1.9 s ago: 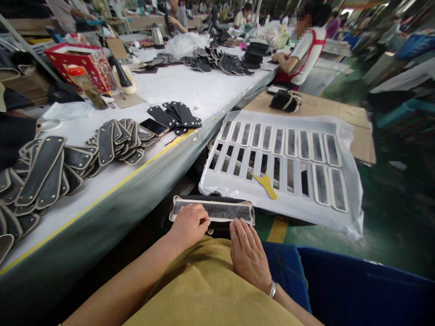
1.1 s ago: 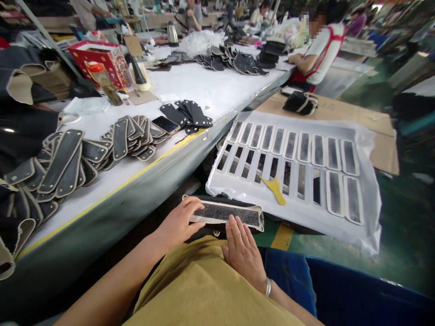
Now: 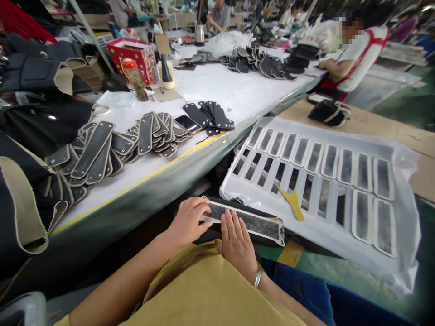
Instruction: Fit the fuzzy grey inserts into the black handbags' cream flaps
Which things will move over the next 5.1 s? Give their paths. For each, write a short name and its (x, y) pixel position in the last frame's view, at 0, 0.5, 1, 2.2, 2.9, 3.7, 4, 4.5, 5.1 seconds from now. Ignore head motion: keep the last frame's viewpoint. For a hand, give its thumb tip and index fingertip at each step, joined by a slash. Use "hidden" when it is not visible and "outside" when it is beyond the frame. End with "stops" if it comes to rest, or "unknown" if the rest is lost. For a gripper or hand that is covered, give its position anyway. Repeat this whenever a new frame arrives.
black handbag with cream flaps and grey insert: (241, 225) (238, 224) (235, 221) (238, 225) (237, 223) (238, 225) (249, 219) (238, 223) (245, 224)
yellow forked plastic tool: (293, 201) (293, 201) (293, 201) (293, 201) (293, 201) (296, 204) (292, 200) (290, 198) (282, 245)
left hand: (209, 221)/(211, 216) (203, 218)/(202, 222) (199, 220)/(200, 217) (212, 225)/(222, 202) (224, 233)/(232, 208) (265, 247)/(271, 219) (258, 234)/(278, 217) (259, 246)/(274, 222) (281, 241)/(286, 221)
right hand: (219, 235)/(222, 215) (213, 235)/(219, 214) (205, 229)/(208, 207) (238, 252)/(247, 222) (241, 241)/(243, 212) (314, 222)/(313, 225) (303, 204)/(308, 204) (296, 200)/(296, 201) (306, 229)/(305, 246)

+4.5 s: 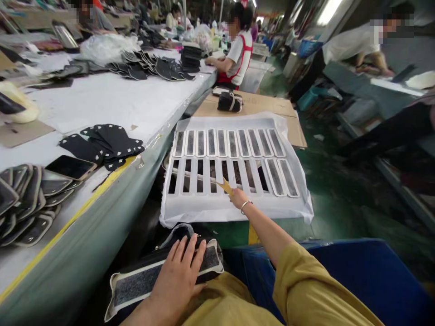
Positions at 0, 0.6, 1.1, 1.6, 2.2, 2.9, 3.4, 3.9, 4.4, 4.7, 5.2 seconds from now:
black handbag with cream flaps and grey insert: (165, 275) (162, 286) (162, 277) (164, 275) (168, 276) (174, 275) (184, 277) (181, 278) (173, 282) stops
yellow forked plastic tool: (228, 188) (229, 251) (231, 247) (229, 242) (225, 240) (222, 233) (224, 234) (232, 245) (254, 267) (257, 283) (238, 270)
left hand: (199, 282)/(204, 244) (202, 282)/(212, 238) (202, 213)/(221, 237) (205, 218)/(217, 230) (203, 228)/(206, 241) (206, 236)/(206, 248) (211, 242)/(209, 253) (216, 246)/(219, 247) (216, 244)/(216, 247) (224, 284)/(214, 232) (213, 272)/(218, 233)
right hand: (227, 195)/(228, 194) (228, 238)/(236, 251) (217, 228)/(223, 238) (211, 226)/(219, 233) (205, 229)/(214, 233) (201, 232)/(210, 232) (204, 238)/(213, 234) (218, 242)/(225, 243) (247, 260)/(250, 270) (255, 288)/(253, 280) (243, 286)/(244, 275)

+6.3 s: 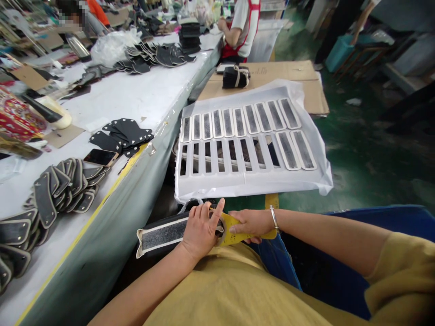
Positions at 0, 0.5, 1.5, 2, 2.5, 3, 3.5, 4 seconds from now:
yellow forked plastic tool: (239, 229) (238, 231) (237, 227) (237, 228) (236, 227) (233, 226) (250, 237) (237, 218)
left hand: (213, 225)/(222, 199) (212, 227)/(223, 203) (226, 243)/(217, 200) (227, 243)/(216, 198) (227, 241)/(217, 198) (218, 231)/(219, 201) (217, 231)/(215, 200) (213, 232)/(212, 199)
right hand: (230, 232)/(233, 228) (227, 233)/(231, 229) (227, 229)/(230, 227) (227, 227)/(229, 226) (226, 225)/(229, 225) (219, 221)/(224, 220) (236, 234)/(235, 240) (222, 208)/(216, 211)

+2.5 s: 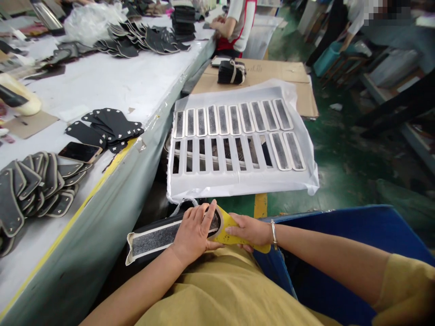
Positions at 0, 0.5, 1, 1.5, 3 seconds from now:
yellow forked plastic tool: (234, 231) (231, 230) (251, 244) (239, 225) (235, 206)
left hand: (225, 245)/(216, 201) (215, 235)/(217, 205) (214, 235)/(214, 204) (210, 236)/(210, 203) (212, 237)/(210, 211)
right hand: (224, 230)/(226, 228) (217, 226)/(221, 224) (237, 241)/(235, 246) (224, 215)/(216, 218) (220, 198)/(216, 201)

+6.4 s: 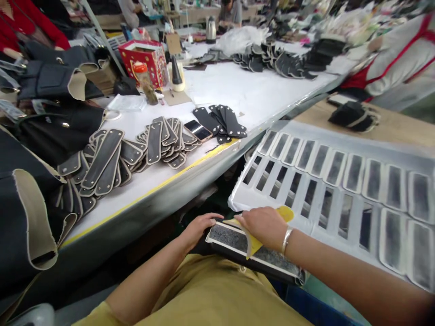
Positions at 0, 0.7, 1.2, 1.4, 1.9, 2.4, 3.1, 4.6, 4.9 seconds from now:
black handbag with cream flaps and grey insert: (253, 252) (250, 248) (246, 256) (246, 253) (242, 247) (247, 249) (247, 249) (251, 250) (254, 251)
yellow forked plastic tool: (258, 231) (248, 307) (228, 277) (227, 272) (210, 260) (194, 260) (197, 258) (194, 259) (197, 261)
left hand: (217, 221)/(224, 219) (216, 239)/(218, 214) (190, 224)/(198, 217) (189, 215)/(203, 210) (185, 205)/(209, 204) (189, 206)/(211, 208) (201, 206)/(218, 212) (209, 207)/(224, 214) (218, 214)/(223, 219)
right hand: (238, 219)/(246, 224) (236, 291)/(237, 279) (216, 263)/(220, 263) (218, 257)/(220, 264) (208, 246)/(204, 254) (192, 246)/(189, 250) (198, 246)/(194, 250) (196, 247)/(194, 253) (199, 248)/(197, 255)

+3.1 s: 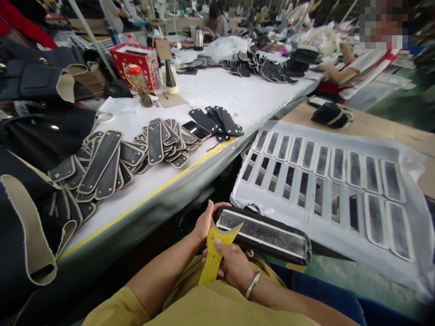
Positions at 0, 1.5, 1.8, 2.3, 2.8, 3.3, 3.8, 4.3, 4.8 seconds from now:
yellow forked plastic tool: (215, 251) (212, 252) (216, 253) (252, 267) (235, 197) (234, 196) (232, 195) (231, 194) (202, 215)
left hand: (212, 200)/(229, 205) (221, 200)/(235, 206) (231, 206)/(234, 211) (211, 206)/(224, 205) (216, 226)/(217, 210) unknown
right hand: (215, 238)/(209, 245) (213, 239)/(210, 247) (216, 241)/(213, 248) (243, 256)/(240, 263) (226, 191)/(223, 195) unknown

